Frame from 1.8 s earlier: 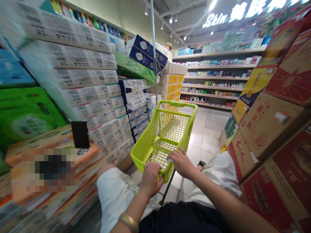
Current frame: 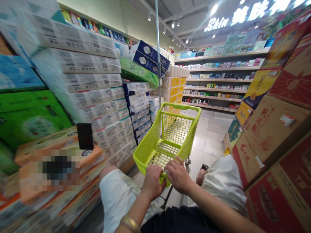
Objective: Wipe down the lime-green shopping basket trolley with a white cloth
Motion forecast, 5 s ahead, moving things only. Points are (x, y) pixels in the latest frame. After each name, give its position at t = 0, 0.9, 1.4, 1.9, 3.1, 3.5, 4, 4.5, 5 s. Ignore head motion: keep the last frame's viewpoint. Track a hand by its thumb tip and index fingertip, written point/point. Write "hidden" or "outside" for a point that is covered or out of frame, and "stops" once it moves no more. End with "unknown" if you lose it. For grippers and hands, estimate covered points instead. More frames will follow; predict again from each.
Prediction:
left hand: (164, 178)/(163, 177) (160, 177)/(160, 170) (165, 171)/(165, 171) (163, 169)/(163, 174) (162, 169)/(160, 175) (160, 169)/(160, 174) stops
right hand: (169, 170)/(164, 170) (169, 161)/(165, 162) (173, 155)/(169, 156) (168, 159)/(165, 159) (172, 152)/(169, 154) (164, 161)/(162, 162) (167, 156)/(166, 157) stops

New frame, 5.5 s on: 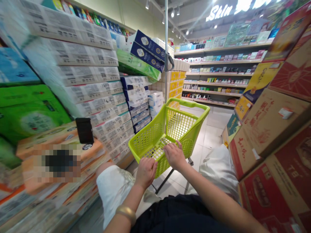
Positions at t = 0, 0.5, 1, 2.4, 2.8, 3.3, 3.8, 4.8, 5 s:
lime-green shopping basket trolley: (169, 135) (171, 136) (172, 137) (171, 138) (171, 140) stops
left hand: (157, 161)/(155, 168) (155, 161)/(154, 169) (152, 159)/(149, 167) (162, 162)/(163, 151) (159, 164)/(160, 153) (161, 167)/(161, 156) stops
right hand: (165, 149)/(164, 151) (166, 148)/(165, 150) (161, 150)/(160, 151) (169, 145)/(167, 146) (167, 148)/(165, 149) (164, 153)/(162, 152) (167, 152)/(164, 152) (170, 150)/(167, 151) (174, 148)/(171, 148)

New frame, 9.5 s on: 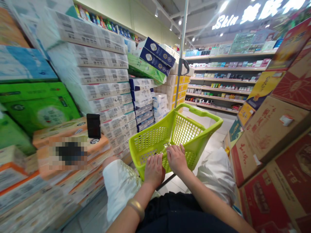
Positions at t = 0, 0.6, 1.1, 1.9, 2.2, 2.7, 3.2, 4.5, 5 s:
left hand: (161, 167)/(162, 154) (162, 166)/(163, 154) (162, 166)/(163, 154) (162, 166)/(163, 154) (162, 166)/(164, 154) (161, 166)/(163, 154) (156, 163)/(159, 153) (152, 160)/(154, 150) (164, 162)/(168, 149)
right hand: (169, 150)/(167, 151) (167, 151)/(164, 152) (171, 148)/(168, 149) (170, 150)/(167, 150) (177, 146)/(174, 146) (176, 147)/(173, 147) (176, 146)/(172, 146) (193, 143)/(191, 141) (197, 141)/(195, 139)

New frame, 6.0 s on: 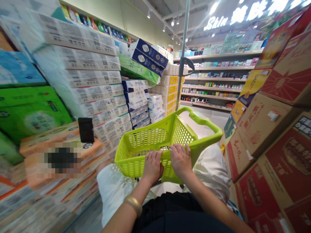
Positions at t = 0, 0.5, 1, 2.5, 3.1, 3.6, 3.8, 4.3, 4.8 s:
lime-green shopping basket trolley: (166, 146) (167, 146) (167, 146) (166, 145) (164, 143) (165, 144) (169, 144) (173, 143) (171, 140)
white cloth: hidden hidden hidden hidden (203, 136) (209, 138) (212, 138) (211, 140) (194, 142)
left hand: (160, 164)/(163, 152) (160, 164)/(163, 152) (160, 164)/(163, 152) (160, 164)/(163, 151) (157, 159)/(160, 149) (161, 159)/(162, 149) (163, 158)/(164, 149) (161, 154)/(163, 143) (169, 154)/(169, 138)
right hand: (174, 150)/(170, 147) (175, 150)/(171, 146) (176, 149)/(171, 146) (179, 147)/(175, 145) (202, 135)/(198, 134) (208, 135)/(204, 135) (211, 137)/(207, 136) (209, 138)/(205, 137) (194, 142)/(189, 140)

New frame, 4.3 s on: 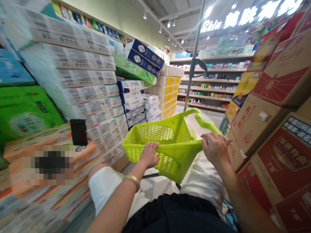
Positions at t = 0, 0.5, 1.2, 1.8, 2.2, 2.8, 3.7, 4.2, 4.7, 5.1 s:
lime-green shopping basket trolley: (169, 144) (167, 141) (166, 140) (164, 140) (164, 140) (163, 140) (162, 140) (160, 141) stops
white cloth: (206, 140) (190, 143) (195, 144) (188, 152) (190, 153) (189, 148) (191, 151) (190, 145) (191, 143) (191, 141)
left hand: (157, 156)/(159, 145) (165, 156)/(165, 140) (180, 160)/(182, 143) (174, 162)/(176, 146) stops
right hand: (204, 139)/(201, 138) (190, 143)/(185, 141) (194, 145)/(188, 142) (188, 150)/(181, 147) (189, 151)/(182, 148) (189, 149)/(183, 146) (190, 150)/(183, 148) (190, 146)/(184, 144) (193, 144)/(186, 143) (194, 142)/(187, 141)

